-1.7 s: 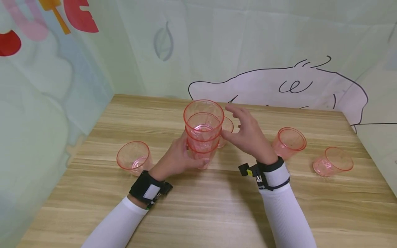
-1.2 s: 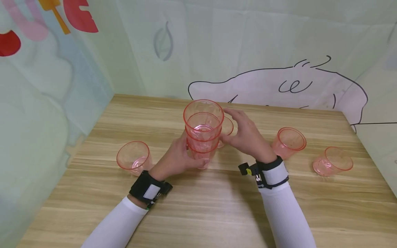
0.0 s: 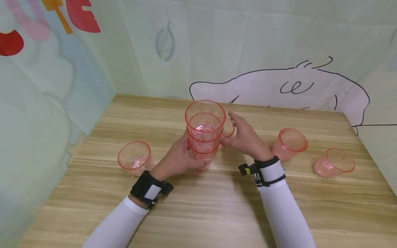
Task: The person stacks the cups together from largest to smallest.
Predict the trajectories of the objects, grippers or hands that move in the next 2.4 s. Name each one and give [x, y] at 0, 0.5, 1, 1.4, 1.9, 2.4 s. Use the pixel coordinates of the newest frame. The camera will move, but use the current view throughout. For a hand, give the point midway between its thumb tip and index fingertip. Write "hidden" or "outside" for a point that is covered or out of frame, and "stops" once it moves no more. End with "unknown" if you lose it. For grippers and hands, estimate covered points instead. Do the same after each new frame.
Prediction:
translucent pink plastic cup: [225, 132] [225, 132] [227, 128] [228, 124] [229, 119] [230, 114]
right hand: [215, 126] [215, 128] [217, 124] [219, 120] [222, 115] [225, 110]

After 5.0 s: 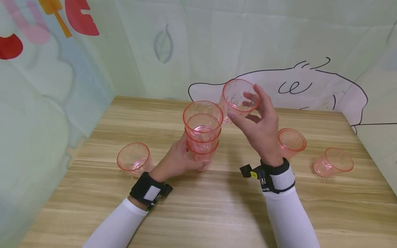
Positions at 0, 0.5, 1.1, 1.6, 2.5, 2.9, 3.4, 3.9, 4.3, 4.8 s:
translucent pink plastic cup: [238, 100] [239, 97] [244, 94] [247, 92] [247, 93] [241, 97] [239, 98] [234, 101] [228, 103] [215, 107]
right hand: [234, 100] [237, 99] [242, 95] [247, 94] [249, 96] [243, 100] [239, 103] [235, 104] [230, 105] [214, 107]

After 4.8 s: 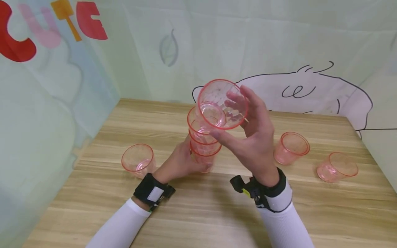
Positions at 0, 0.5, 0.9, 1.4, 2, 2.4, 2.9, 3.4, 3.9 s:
translucent pink plastic cup: [219, 109] [210, 112] [208, 115] stops
left hand: [201, 150] [202, 150] [202, 150] [202, 149] [202, 149] [202, 149] [200, 146] [200, 144] [194, 139]
right hand: [218, 109] [211, 113] [208, 116] [208, 115] [206, 116] [202, 121] [201, 122] [199, 127] [196, 133]

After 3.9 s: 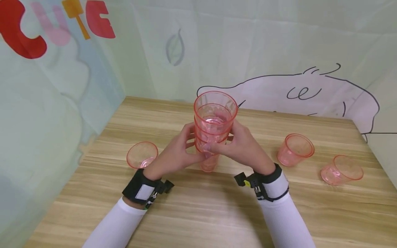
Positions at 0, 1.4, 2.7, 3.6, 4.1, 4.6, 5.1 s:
translucent pink plastic cup: [144, 158] [144, 158] [144, 158] [153, 150] [159, 148] [165, 143] [166, 137]
left hand: [199, 139] [179, 132] [163, 139] [156, 146] [159, 142] [163, 136] [164, 130]

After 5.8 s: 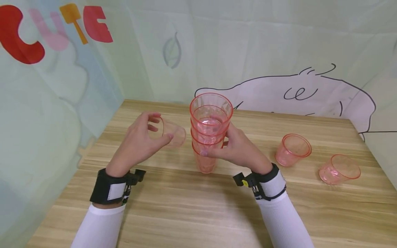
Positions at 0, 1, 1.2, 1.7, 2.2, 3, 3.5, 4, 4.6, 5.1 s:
translucent pink plastic cup: [164, 132] [165, 122] [163, 119] [161, 115] [156, 113] [156, 111] [160, 111] [163, 109] [165, 105] [170, 101]
left hand: [160, 125] [155, 119] [153, 116] [148, 111] [141, 109] [133, 109] [135, 109] [139, 109] [138, 104] [142, 98]

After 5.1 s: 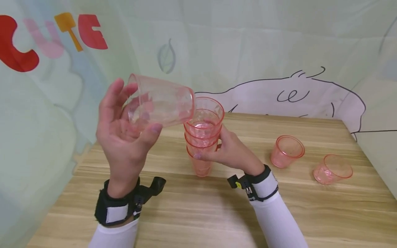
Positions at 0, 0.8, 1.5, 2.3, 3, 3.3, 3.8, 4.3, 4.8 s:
translucent pink plastic cup: [161, 104] [170, 98] [178, 100] [196, 111] [198, 111] stops
left hand: [134, 102] [143, 97] [161, 99] [186, 103] [186, 104] [193, 111] [197, 120] [197, 124] [198, 125]
right hand: [191, 140] [192, 140] [190, 141] [189, 141] [188, 142] [189, 143] [195, 145] [201, 146] [207, 140]

